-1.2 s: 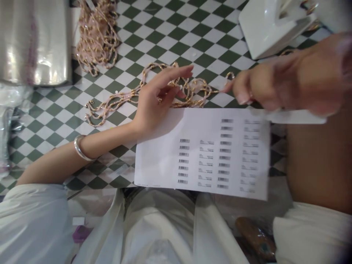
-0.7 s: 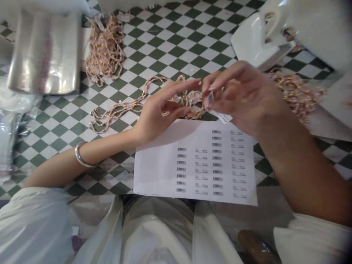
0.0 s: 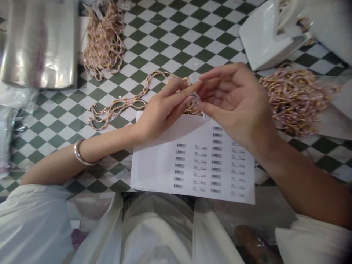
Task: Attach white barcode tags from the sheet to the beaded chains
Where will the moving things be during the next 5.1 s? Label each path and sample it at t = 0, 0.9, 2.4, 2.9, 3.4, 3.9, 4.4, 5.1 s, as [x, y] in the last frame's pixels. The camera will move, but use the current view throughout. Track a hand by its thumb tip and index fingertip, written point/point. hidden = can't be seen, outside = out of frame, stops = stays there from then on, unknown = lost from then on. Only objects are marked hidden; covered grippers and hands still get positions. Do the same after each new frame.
white barcode tag: [198, 103] [210, 84] [193, 108] [189, 112] hidden hidden hidden hidden
pink and gold beaded chain: [186, 99] [179, 96] [189, 100] [192, 101] [199, 94] [203, 98] [202, 96] [202, 95]
left hand: [187, 102]/[209, 84] [191, 105]/[201, 72] [197, 112]/[208, 79] [195, 117]/[213, 86] [189, 117]/[217, 98] [190, 118]/[217, 106] [195, 114]/[215, 103] [191, 116]/[217, 106]
right hand: [191, 106]/[202, 80] [229, 77]/[235, 92] [190, 106]/[214, 99] [187, 108]/[211, 100] [183, 112]/[202, 101] [177, 118]/[204, 103] [183, 112]/[200, 101] [183, 113]/[202, 100]

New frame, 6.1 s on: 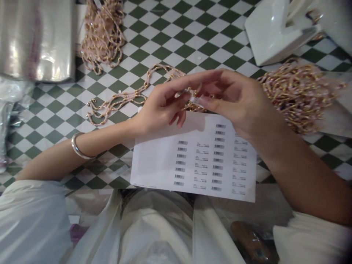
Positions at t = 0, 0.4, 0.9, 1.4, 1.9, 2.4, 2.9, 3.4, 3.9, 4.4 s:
left hand: [194, 92]/[219, 67] [190, 95]/[217, 71] [189, 99]/[222, 69] [190, 101]/[216, 66] [192, 102]/[219, 66] [189, 100]/[211, 66] [194, 104]/[222, 66] [192, 104]/[216, 68] [192, 103]/[219, 67] [193, 103]/[219, 68]
right hand: [194, 100]/[194, 86] [191, 103]/[191, 86] [190, 99]/[196, 90] [190, 100]/[199, 92] [191, 99]/[204, 89] [191, 99]/[204, 89] [190, 100]/[203, 90] [191, 99]/[198, 93] [191, 99]/[194, 94] [192, 99]/[194, 94]

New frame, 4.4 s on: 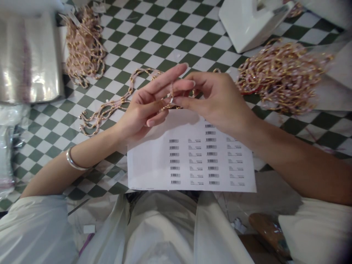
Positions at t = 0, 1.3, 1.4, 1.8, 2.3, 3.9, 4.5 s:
white barcode tag: [172, 100] [173, 101] [174, 101] [173, 97] [174, 94] outside [76, 25]
pink and gold beaded chain: [172, 90] [172, 91] [171, 91] [165, 91] [163, 93] [45, 47] [79, 52]
left hand: [172, 102]/[185, 66] [173, 99]/[189, 65] [171, 95]/[188, 65] [178, 102]/[182, 62] [173, 91]/[175, 64] outside [97, 93]/[100, 94]
right hand: [172, 98]/[172, 93] [173, 99]/[173, 94] [174, 98]/[175, 94] [169, 97]/[179, 94] [174, 94]/[183, 85] [198, 63]/[189, 73] [186, 78]/[181, 88]

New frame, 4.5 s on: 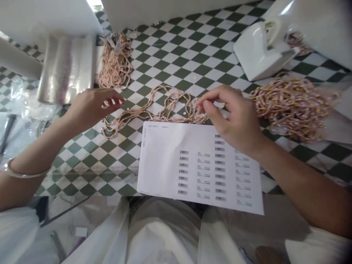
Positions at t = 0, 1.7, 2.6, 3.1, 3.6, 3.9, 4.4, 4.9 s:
pink and gold beaded chain: [195, 109] [175, 52] [184, 120] [194, 128] [193, 129] [191, 125] [190, 121] [191, 119]
left hand: [122, 102]/[123, 102] [100, 31]/outside [186, 105]/[180, 107] [195, 129]/[195, 122] [195, 134]/[193, 126] [191, 127]/[185, 129] [192, 124]/[183, 122] [194, 118]/[189, 118]
right hand: [203, 101]/[198, 108] [245, 62]/[237, 75] [185, 125]/[190, 127] [189, 123]/[200, 127] [190, 127]/[203, 132] [190, 124]/[204, 128] [189, 119]/[190, 116] [193, 116]/[193, 118]

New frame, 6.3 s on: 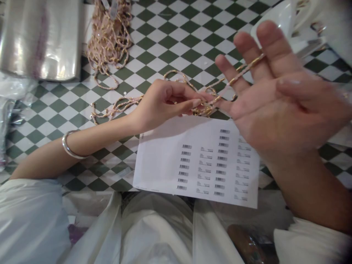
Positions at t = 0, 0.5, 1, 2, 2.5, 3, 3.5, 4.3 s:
pink and gold beaded chain: [231, 83] [216, 86] [220, 86] [221, 86] [221, 85] [214, 93] [213, 96] [214, 90]
left hand: [203, 101]/[200, 106] [207, 108]/[205, 113] [205, 78]/[211, 93] [194, 74]/[199, 84] [208, 97]/[203, 104] [219, 102]/[201, 110] [213, 105]/[202, 111] [215, 98]/[207, 94]
right hand: [265, 77]/[264, 23] [262, 73]/[238, 36] [224, 96]/[193, 80] [209, 111]/[220, 63] [207, 112]/[222, 57] [199, 119]/[213, 64] [199, 121]/[210, 66] [200, 116]/[218, 55]

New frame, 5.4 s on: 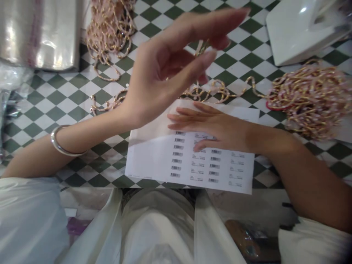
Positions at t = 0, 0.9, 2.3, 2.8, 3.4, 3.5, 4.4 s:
pink and gold beaded chain: [200, 50] [194, 82] [199, 92] [201, 93] [204, 93] [204, 94] [198, 94]
white sheet of barcode tags: [191, 144] [191, 142] [198, 144] [200, 144] [206, 146] stops
left hand: [232, 81]/[251, 64] [192, 79]/[217, 70] [201, 89]/[221, 82] [197, 90]/[222, 85] [199, 90]/[229, 89] [199, 91]/[230, 90] [194, 90]/[221, 87]
right hand: [189, 149]/[167, 125] [179, 139]/[166, 122] [186, 147]/[168, 127] [185, 147]/[168, 128] [181, 138]/[175, 132] [181, 137]/[174, 132] [181, 141]/[179, 130]

